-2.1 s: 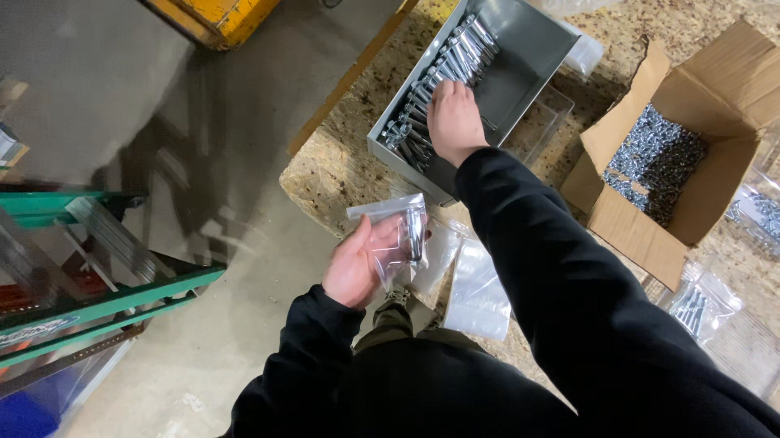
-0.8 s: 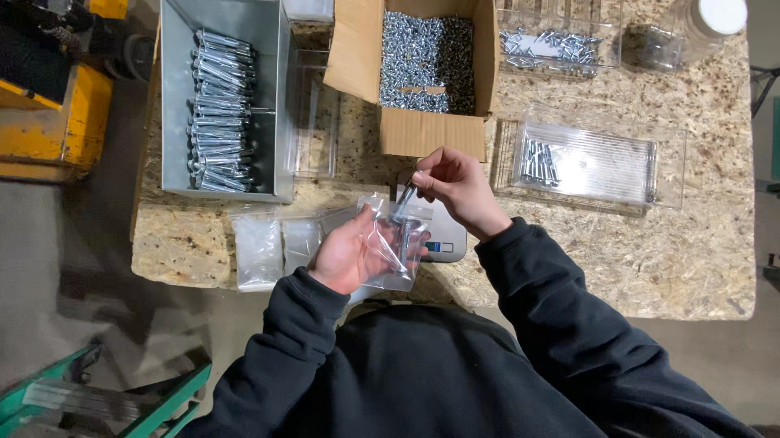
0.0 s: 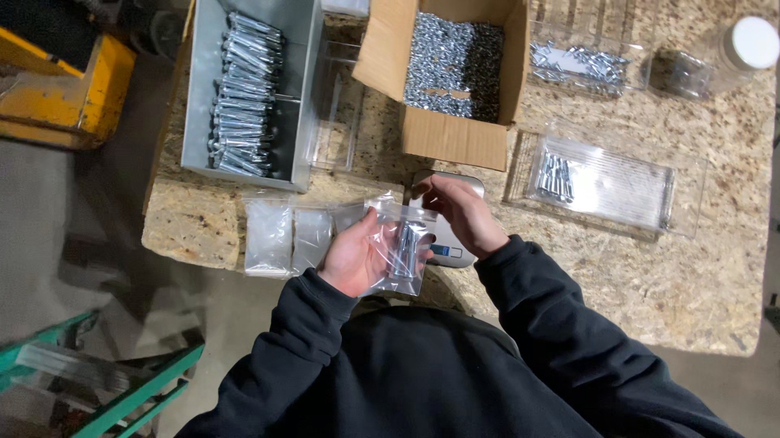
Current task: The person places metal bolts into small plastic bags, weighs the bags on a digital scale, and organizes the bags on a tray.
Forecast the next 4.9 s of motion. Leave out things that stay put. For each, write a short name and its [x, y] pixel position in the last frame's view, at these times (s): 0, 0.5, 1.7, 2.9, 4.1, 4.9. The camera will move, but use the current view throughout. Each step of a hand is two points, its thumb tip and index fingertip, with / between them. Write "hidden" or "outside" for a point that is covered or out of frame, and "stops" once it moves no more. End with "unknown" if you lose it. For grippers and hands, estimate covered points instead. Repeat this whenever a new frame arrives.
small clear zip bag: [397, 248] [296, 253] [232, 254] [400, 242] [393, 233] [259, 238]
few long silver bolts: hidden hidden [227, 130] [418, 189] hidden hidden
left hand: [378, 209]/[408, 226] [257, 225]/[296, 225] [195, 230]/[243, 219] [392, 204]/[416, 213] [367, 192]/[408, 202] [217, 220]/[250, 212]
right hand: [433, 178]/[415, 187] [307, 168]/[300, 155] [230, 135]/[208, 113] [414, 186]/[431, 167] [412, 170]/[395, 184] [259, 122]/[257, 120]

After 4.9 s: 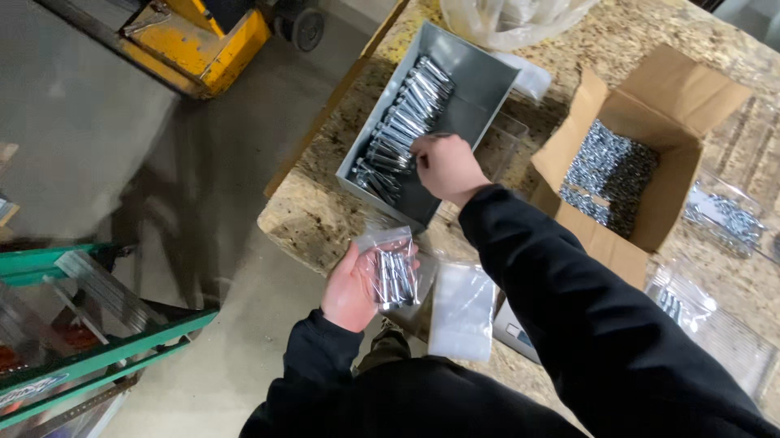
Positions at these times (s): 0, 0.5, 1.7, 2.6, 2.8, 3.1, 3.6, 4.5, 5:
small clear zip bag: [390, 269] [371, 262] [484, 298] [571, 373] [578, 374] [586, 378] [569, 362] [607, 375] [626, 384]
few long silver bolts: hidden [376, 174] [516, 248] [588, 330] [595, 334] [592, 344] [585, 345] hidden hidden
left hand: [359, 237]/[393, 243] [344, 235]/[365, 236] [474, 258]/[476, 267] [579, 325]/[600, 352] [575, 322]/[600, 349] [594, 336]/[607, 344] [575, 332]/[584, 342] [633, 355]/[624, 362] [633, 369]/[666, 354]
right hand: [419, 159]/[416, 156] [383, 181]/[377, 167] [522, 246]/[520, 231] [596, 318]/[603, 309] [621, 333]/[604, 314] [595, 367]/[600, 326] [603, 342]/[602, 323] [641, 376]/[632, 380] [656, 388]/[648, 391]

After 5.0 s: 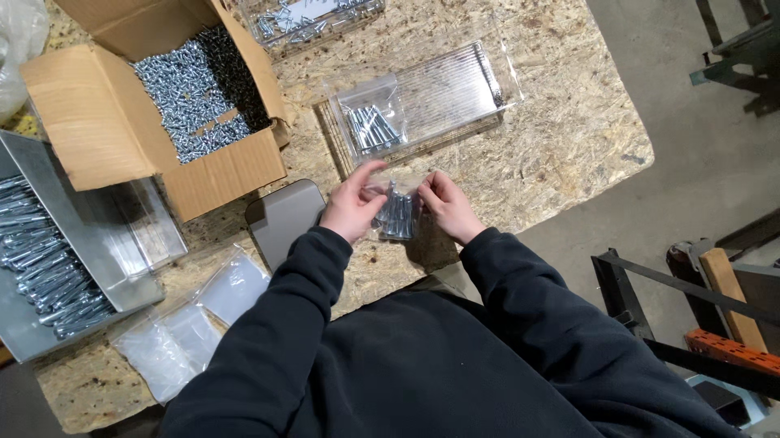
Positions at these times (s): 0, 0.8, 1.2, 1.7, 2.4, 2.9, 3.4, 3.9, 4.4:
small clear zip bag: [396, 212] [395, 205] [396, 207] [390, 211] [388, 208] stops
left hand: [382, 201]/[384, 165] [381, 189]/[386, 177] [385, 195]/[387, 185] [366, 198]/[361, 182] [365, 192]/[361, 185] [365, 183]/[362, 179] [376, 184]/[371, 178] [359, 183]/[358, 186] [375, 191]/[369, 186]
right hand: [421, 185]/[422, 192] [409, 186]/[416, 178] [416, 183]/[420, 180] [396, 191]/[403, 181] [400, 181]/[402, 182] [390, 177]/[392, 175] [392, 174]/[389, 172] stops

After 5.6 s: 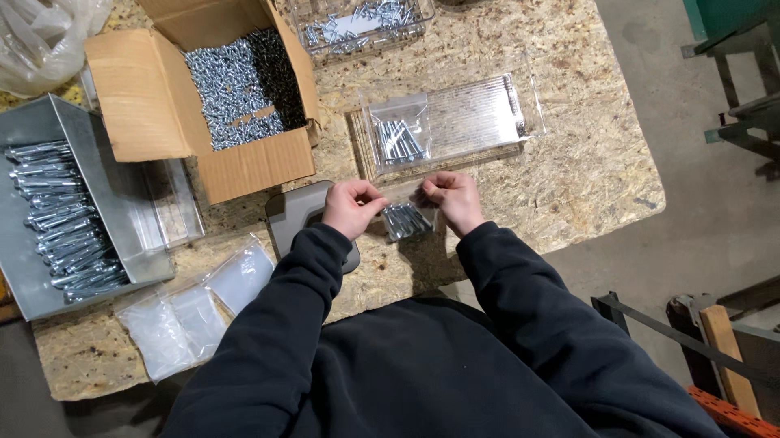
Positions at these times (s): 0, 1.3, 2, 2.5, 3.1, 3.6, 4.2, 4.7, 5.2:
small clear zip bag: [406, 213] [445, 192] [418, 209] [362, 225] [308, 233] [306, 223] [306, 224] stops
left hand: [383, 200]/[382, 197] [367, 215]/[361, 215] [410, 210]/[402, 196] [362, 223]/[358, 219] [305, 235]/[297, 233] [298, 232]/[288, 229] [293, 232]/[279, 229] [269, 271]/[259, 268] [275, 253]/[270, 251]
right hand: [419, 183]/[417, 185] [457, 168]/[457, 167] [446, 180]/[440, 184] [364, 233]/[377, 210] [315, 241]/[325, 203] [315, 231]/[325, 201] [326, 222]/[333, 195] [382, 225]/[386, 207] [358, 228]/[362, 217]

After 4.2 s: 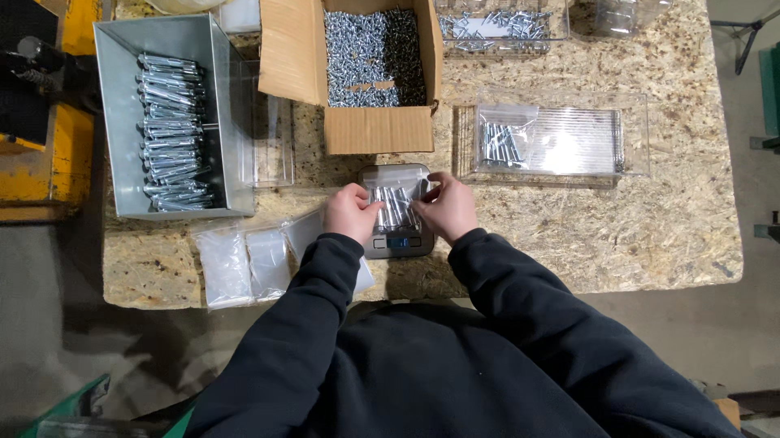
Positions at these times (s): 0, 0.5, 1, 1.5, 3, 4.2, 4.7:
small clear zip bag: [395, 202] [392, 204] [392, 204] [396, 202] [557, 147] [558, 140] [558, 140]
left hand: [380, 207]/[366, 200] [352, 236]/[342, 231] [362, 221]/[356, 218] [373, 195]/[371, 202] [429, 218]/[431, 210] [246, 227]/[250, 226] [316, 223]/[315, 214]
right hand: [414, 206]/[426, 182] [470, 222]/[477, 206] [445, 219]/[449, 210] [406, 202]/[414, 200] [562, 162]/[582, 136] [372, 228]/[365, 210] [349, 259]/[344, 236]

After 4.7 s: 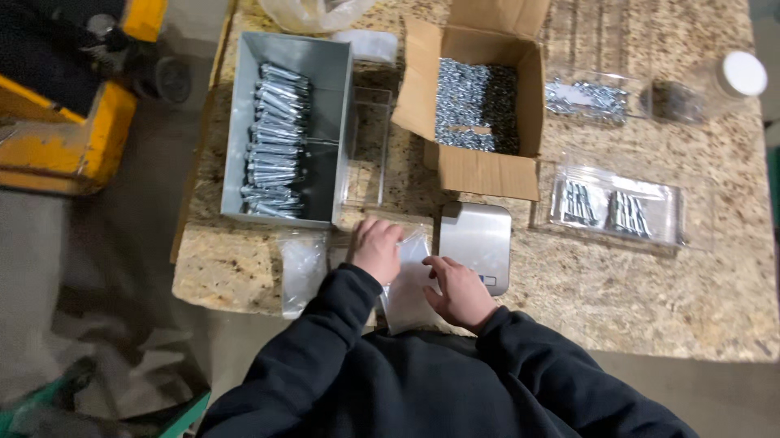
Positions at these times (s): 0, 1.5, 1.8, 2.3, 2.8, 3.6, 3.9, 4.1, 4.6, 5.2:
small clear zip bag: hidden [405, 228] [421, 245] [460, 247] [490, 262] [510, 279] [511, 282] [509, 279] [490, 273] [497, 299]
left hand: [396, 249]/[398, 241] [392, 219]/[390, 216] [393, 224]/[388, 223] [456, 264]/[455, 244] [492, 291]/[498, 272] [509, 297]/[512, 277] [506, 290]/[514, 281] [509, 285]/[512, 283] [463, 255]/[465, 265] [520, 337]/[515, 262]
right hand: [428, 291]/[424, 267] [424, 302]/[422, 282] [446, 256]/[437, 263] [471, 256]/[471, 261] [486, 269]/[486, 273] [497, 278]/[497, 281] [498, 284]/[497, 286] [497, 279]/[493, 286] [500, 282]/[505, 298] [507, 298]/[510, 305]

